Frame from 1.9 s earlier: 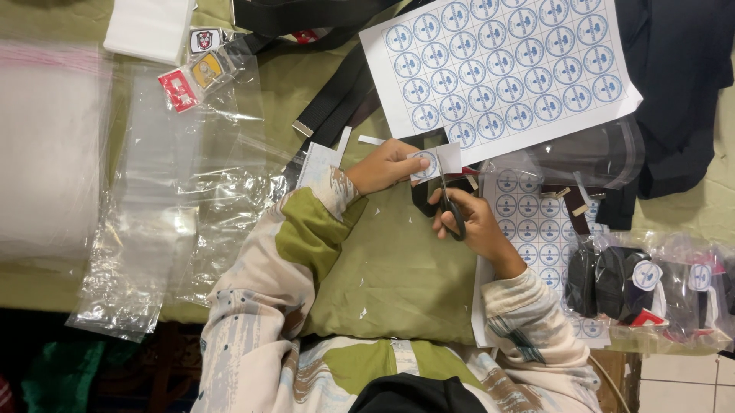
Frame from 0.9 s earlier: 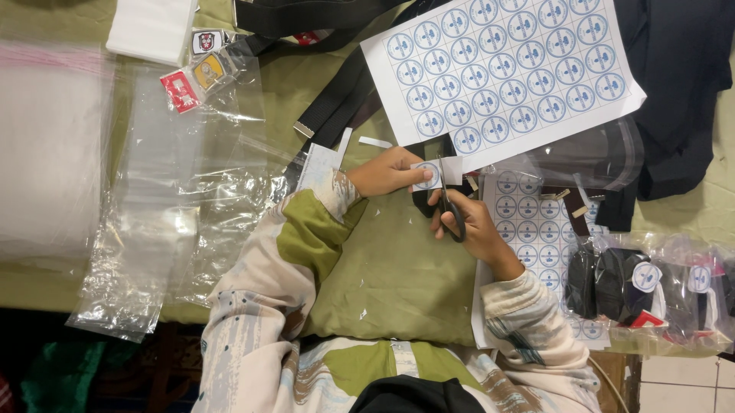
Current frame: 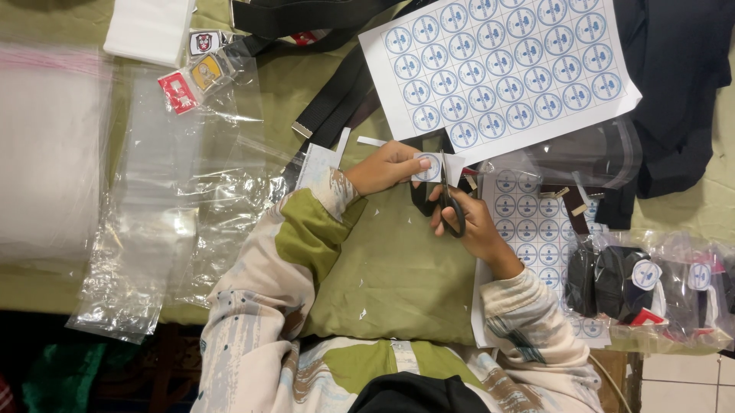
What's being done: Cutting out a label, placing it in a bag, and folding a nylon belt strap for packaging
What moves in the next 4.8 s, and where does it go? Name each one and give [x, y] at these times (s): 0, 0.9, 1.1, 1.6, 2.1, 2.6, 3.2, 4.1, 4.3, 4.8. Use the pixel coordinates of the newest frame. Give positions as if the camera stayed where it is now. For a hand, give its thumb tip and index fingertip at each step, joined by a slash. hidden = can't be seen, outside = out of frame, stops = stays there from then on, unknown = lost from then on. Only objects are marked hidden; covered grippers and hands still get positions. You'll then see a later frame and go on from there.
left hand: [430, 161]/[418, 185] [431, 164]/[409, 185] [431, 164]/[408, 185] [431, 166]/[407, 185] [431, 164]/[407, 185] [430, 164]/[408, 185] [430, 163]/[410, 185] [427, 156]/[409, 178] [427, 155]/[408, 177] [425, 150]/[404, 174]

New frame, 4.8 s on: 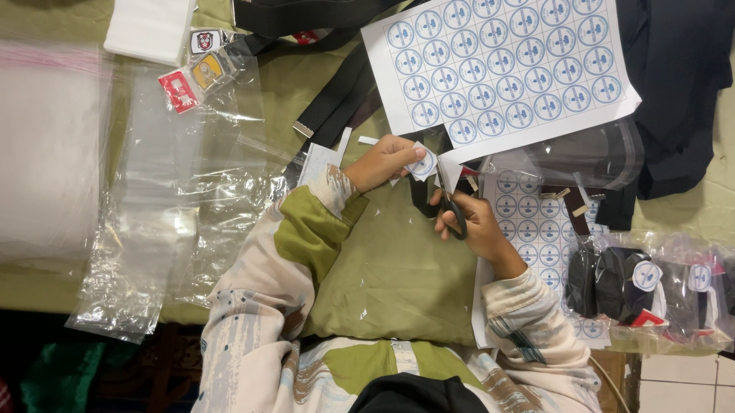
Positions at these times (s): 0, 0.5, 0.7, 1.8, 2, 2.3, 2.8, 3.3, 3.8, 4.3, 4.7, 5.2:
left hand: [426, 150]/[405, 174] [433, 157]/[424, 178] [433, 166]/[428, 182] [431, 165]/[427, 185] [432, 164]/[427, 185] [432, 163]/[426, 184] [432, 164]/[426, 185] [433, 162]/[426, 184] [427, 155]/[420, 170] [432, 166]/[430, 161] [431, 160]/[422, 166] [432, 163]/[424, 169]

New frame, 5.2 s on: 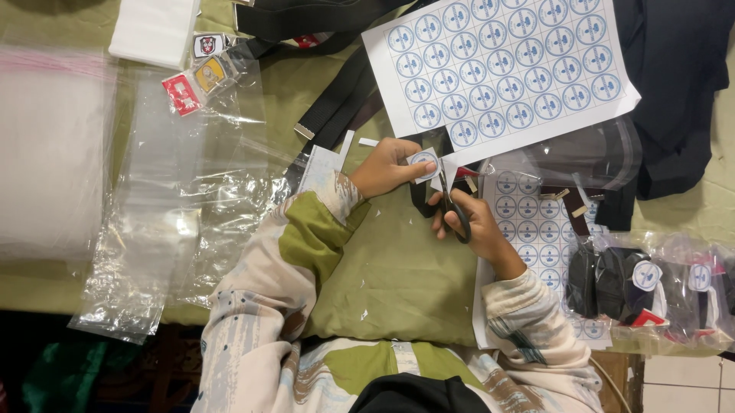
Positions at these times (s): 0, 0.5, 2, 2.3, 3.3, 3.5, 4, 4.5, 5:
left hand: [432, 165]/[424, 170] [433, 167]/[426, 173] [435, 172]/[425, 180] [434, 174]/[427, 181] [432, 168]/[425, 176] [432, 165]/[424, 172] [430, 151]/[426, 160] [433, 160]/[434, 159] [433, 169]/[425, 180]

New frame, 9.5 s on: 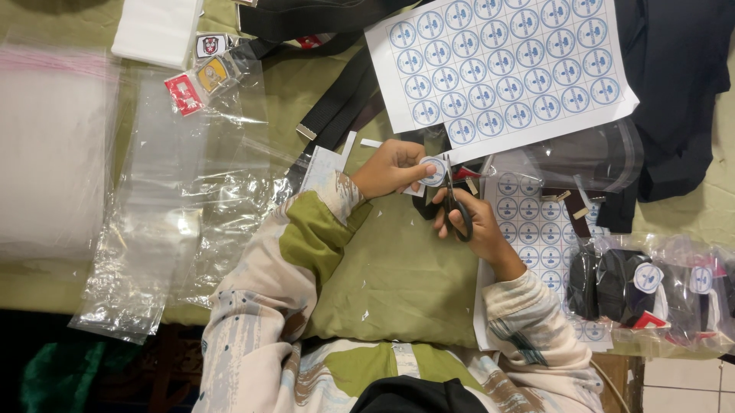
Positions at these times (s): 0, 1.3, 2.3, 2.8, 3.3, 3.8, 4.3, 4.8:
black-handled scissors: [452, 204] [452, 204] [451, 206] [453, 206] [431, 235] [409, 237] stops
round blue-and-white label: [432, 171] [430, 169] [426, 162] [425, 159] [433, 165] [440, 168] [587, 156] [634, 156]
left hand: [433, 168]/[425, 177] [431, 164]/[424, 173] [428, 157]/[424, 164] [427, 153]/[425, 160] [429, 151]/[439, 154] [436, 174]/[438, 165] [431, 167]/[437, 128] [444, 187]/[441, 205]
right hand: [450, 210]/[435, 201] [449, 210]/[436, 202] [448, 215]/[437, 206] [441, 219]/[438, 203] [438, 245]/[434, 229] [471, 207]/[473, 186] [583, 161]/[592, 163] [618, 150]/[630, 151]

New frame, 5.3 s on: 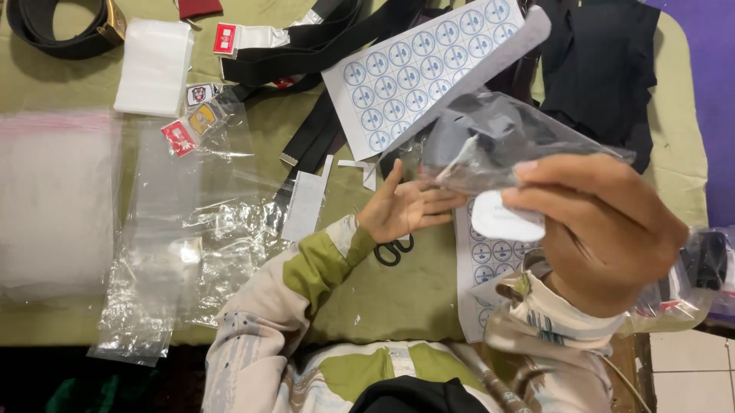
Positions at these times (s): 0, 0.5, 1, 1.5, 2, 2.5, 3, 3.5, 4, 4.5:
round blue-and-white label: [508, 216] [585, 170] [500, 169] [504, 155] [466, 193] [434, 190] [414, 156] [405, 140] [391, 144] [392, 144]
clear plastic bag with rolled black belt: [505, 143] [455, 147] [434, 156] [435, 170] [447, 180] [441, 184] [432, 174] stops
left hand: [400, 163]/[450, 172] [351, 138]/[392, 122] [344, 142]/[376, 121] [356, 144]/[386, 128] [381, 161]/[401, 141] [383, 163]/[393, 135] [384, 156]/[392, 133] [379, 148]/[387, 127] [389, 149]/[393, 127] [387, 148]/[390, 125]
right hand: [519, 192]/[513, 199] [574, 179]/[572, 179] [499, 179]/[488, 160] [496, 167]/[494, 154] [478, 201]/[458, 173] [450, 197]/[431, 181] [430, 171]/[416, 155] [435, 179]/[401, 140] [423, 182]/[391, 148] [432, 180]/[404, 145]

